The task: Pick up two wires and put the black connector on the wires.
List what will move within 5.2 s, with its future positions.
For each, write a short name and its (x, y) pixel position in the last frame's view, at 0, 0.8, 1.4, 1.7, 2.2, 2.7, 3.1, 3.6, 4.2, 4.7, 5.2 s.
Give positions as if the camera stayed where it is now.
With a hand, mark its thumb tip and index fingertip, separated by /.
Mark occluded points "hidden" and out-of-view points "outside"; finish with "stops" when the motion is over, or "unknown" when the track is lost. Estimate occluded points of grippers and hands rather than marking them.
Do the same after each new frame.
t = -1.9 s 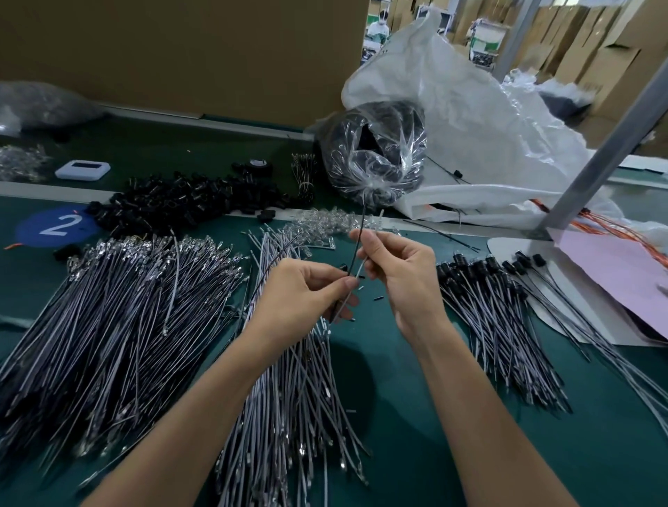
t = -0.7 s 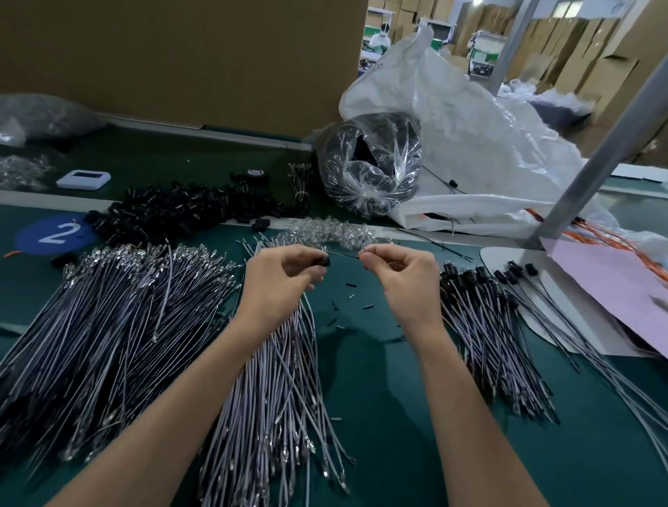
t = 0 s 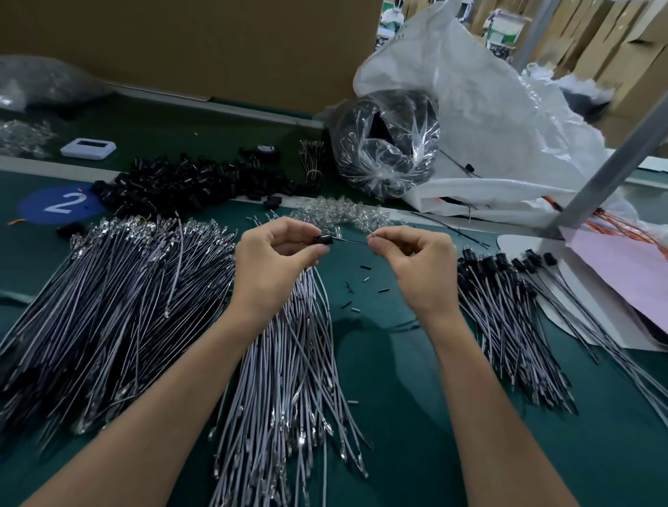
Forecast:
pair of black and gray wires: (357, 241) (352, 244) (351, 246) (348, 250) (343, 246) (339, 241) (339, 244) (343, 250) (343, 252) (301, 226) (400, 282)
black connector: (324, 239) (323, 238) (329, 243) (333, 246) (333, 245) (311, 229) (326, 235) (334, 242) (335, 247) (355, 240) (390, 212)
left hand: (328, 251)/(321, 235) (331, 248)/(323, 232) (334, 254)/(329, 231) (339, 257)/(333, 234) (324, 239)/(316, 220) (299, 228)/(297, 227) (313, 233)/(313, 230) (325, 240)/(322, 234) (321, 235)/(326, 231) (246, 211)/(248, 209) (302, 216)/(324, 226)
right hand: (368, 239)/(368, 236) (361, 242)/(361, 237) (353, 242)/(355, 237) (349, 245)/(351, 240) (339, 249)/(343, 242) (347, 247)/(350, 251) (341, 246)/(344, 249) (341, 249)/(341, 257) (337, 255)/(344, 245) (356, 248)/(360, 241) (393, 221)/(384, 207)

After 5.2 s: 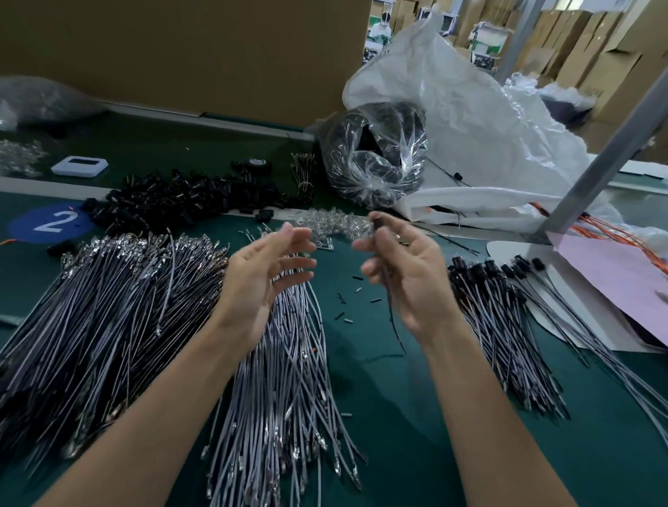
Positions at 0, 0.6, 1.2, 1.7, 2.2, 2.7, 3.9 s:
pair of black and gray wires: (389, 293) (328, 281) (328, 293) (330, 298) (329, 300) (331, 301) (321, 270)
black connector: (377, 224) (314, 241) (314, 254) (314, 256) (315, 257) (314, 259) (305, 231)
left hand: (291, 230)/(313, 239) (317, 250)/(316, 239) (303, 238)/(306, 234) (302, 243)/(304, 237) (307, 244)/(306, 236) (310, 244)/(309, 241) (319, 241)/(326, 235)
right hand: (380, 233)/(371, 219) (320, 274)/(318, 278) (316, 269)/(314, 271) (320, 269)/(317, 276) (322, 270)/(318, 279) (318, 272)/(312, 274) (312, 266)/(311, 274)

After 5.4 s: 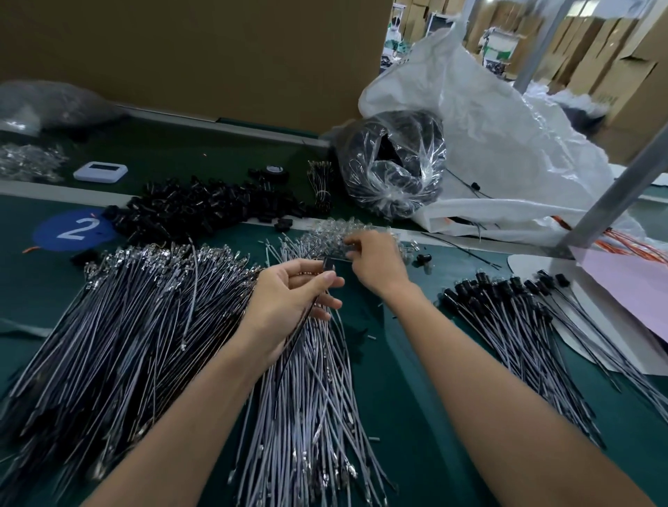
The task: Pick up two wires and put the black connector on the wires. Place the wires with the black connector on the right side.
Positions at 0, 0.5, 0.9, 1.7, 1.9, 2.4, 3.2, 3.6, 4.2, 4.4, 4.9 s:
pair of black and gray wires: (316, 305) (323, 316) (329, 325) (330, 315) (330, 313) (332, 315) (353, 324) (610, 341) (604, 339) stops
black connector: (329, 268) (346, 281) (355, 290) (361, 284) (361, 286) (361, 295) (402, 268) (573, 274) (551, 281) stops
small clear bulb: hidden (367, 271) (366, 281) (369, 276) (369, 280) (367, 292) hidden hidden hidden hidden hidden
long gray wire: hidden hidden hidden hidden hidden hidden hidden hidden hidden (308, 318) (371, 335)
left hand: (331, 274)/(327, 266) (351, 295)/(348, 281) (359, 306)/(359, 290) (358, 292)/(361, 270) (356, 294)/(358, 283) (355, 301)/(362, 286) (358, 278)/(358, 263) (261, 224)/(283, 237) (225, 227)/(261, 240) (284, 262)/(277, 251) (276, 264)/(279, 265)
right hand: (354, 253)/(345, 239) (366, 274)/(367, 266) (369, 284)/(366, 274) (372, 277)/(370, 267) (373, 281)/(369, 274) (365, 298)/(363, 283) (407, 262)/(395, 261) (573, 258)/(549, 265) (284, 315)/(308, 317) (310, 304)/(314, 311) (360, 285)/(353, 299)

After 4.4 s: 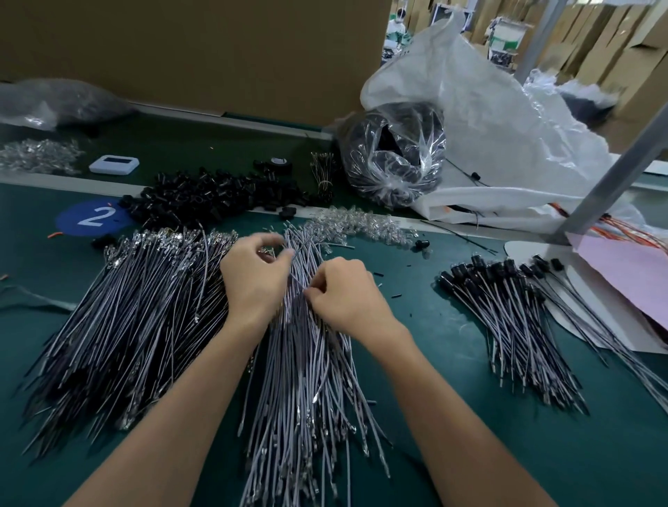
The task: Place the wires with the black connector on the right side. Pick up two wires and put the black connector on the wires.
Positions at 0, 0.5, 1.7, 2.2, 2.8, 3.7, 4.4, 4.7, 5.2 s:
long gray wire: (311, 298) (369, 313) (345, 295) (341, 287) (352, 292) (370, 248) (365, 245) (366, 246) (360, 246)
black wire: hidden hidden (324, 250) (314, 257) (339, 267) (350, 238) (349, 247) stops
black connector: hidden hidden hidden hidden hidden (307, 208) (311, 236) (302, 230) (324, 243)
left hand: (288, 246)/(282, 236) (281, 247)/(283, 249) (326, 257)/(328, 254) (303, 233)/(312, 233) (323, 235)/(327, 229) (300, 211)/(311, 206) (308, 242)/(307, 226) (300, 237)/(299, 223) (321, 245)/(307, 219)
right hand: (312, 285)/(316, 292) (360, 267)/(353, 280) (335, 259)/(331, 261) (323, 266)/(321, 266) (334, 263)/(334, 260) (363, 249)/(361, 246) (366, 251)/(364, 246) (368, 250)/(366, 246) (360, 251)/(360, 247)

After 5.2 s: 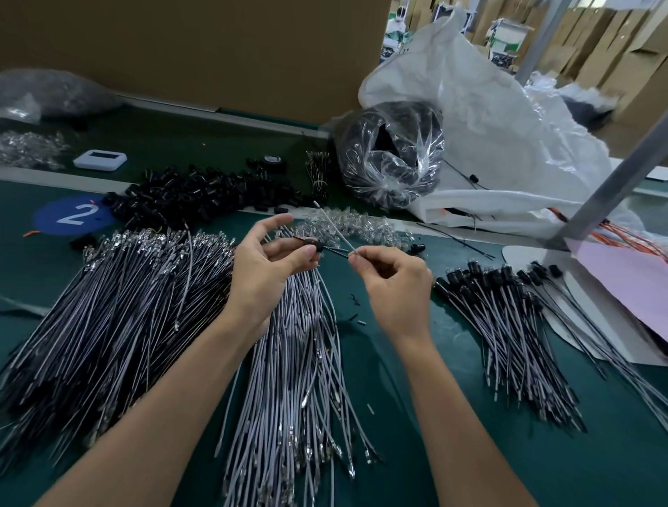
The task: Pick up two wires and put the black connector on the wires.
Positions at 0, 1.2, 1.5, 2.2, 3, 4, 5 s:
long gray wire: (352, 250) (336, 269) (336, 266) (335, 263) (351, 275) (296, 233) (441, 340)
black wire: (339, 253) (327, 277) (327, 275) (329, 262) (349, 275) (295, 239) (444, 266)
black connector: (314, 247) (277, 230) (282, 233) (294, 234) (328, 257) (349, 259) (455, 210)
left hand: (311, 249)/(297, 221) (270, 228)/(266, 221) (276, 231)/(272, 223) (286, 234)/(276, 224) (322, 248)/(328, 240) (231, 199)/(229, 193) (243, 193)/(269, 205)
right hand: (352, 255)/(352, 252) (336, 273)/(335, 277) (336, 271)/(335, 273) (339, 265)/(335, 273) (317, 264)/(328, 247) (347, 265)/(346, 258) (449, 218)/(432, 207)

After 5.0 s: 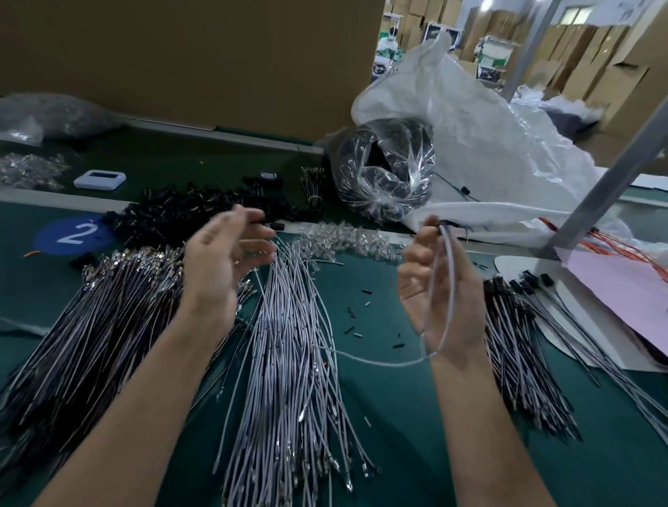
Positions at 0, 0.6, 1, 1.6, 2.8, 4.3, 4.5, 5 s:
long gray wire: (433, 350) (325, 379) (310, 422) stops
black wire: (434, 277) (326, 297) (325, 297) (331, 308) (333, 315) (328, 304) stops
black connector: (443, 224) (327, 262) (321, 253) (328, 263) (318, 264) stops
left hand: (239, 211)/(264, 222) (328, 268)/(337, 273) (323, 255)/(331, 246) (329, 258)/(338, 255) (316, 254)/(320, 246) stops
right hand: (437, 231)/(420, 221) (324, 275)/(331, 260) (311, 289)/(306, 295) (321, 274)/(313, 286) (323, 278)/(322, 281) stops

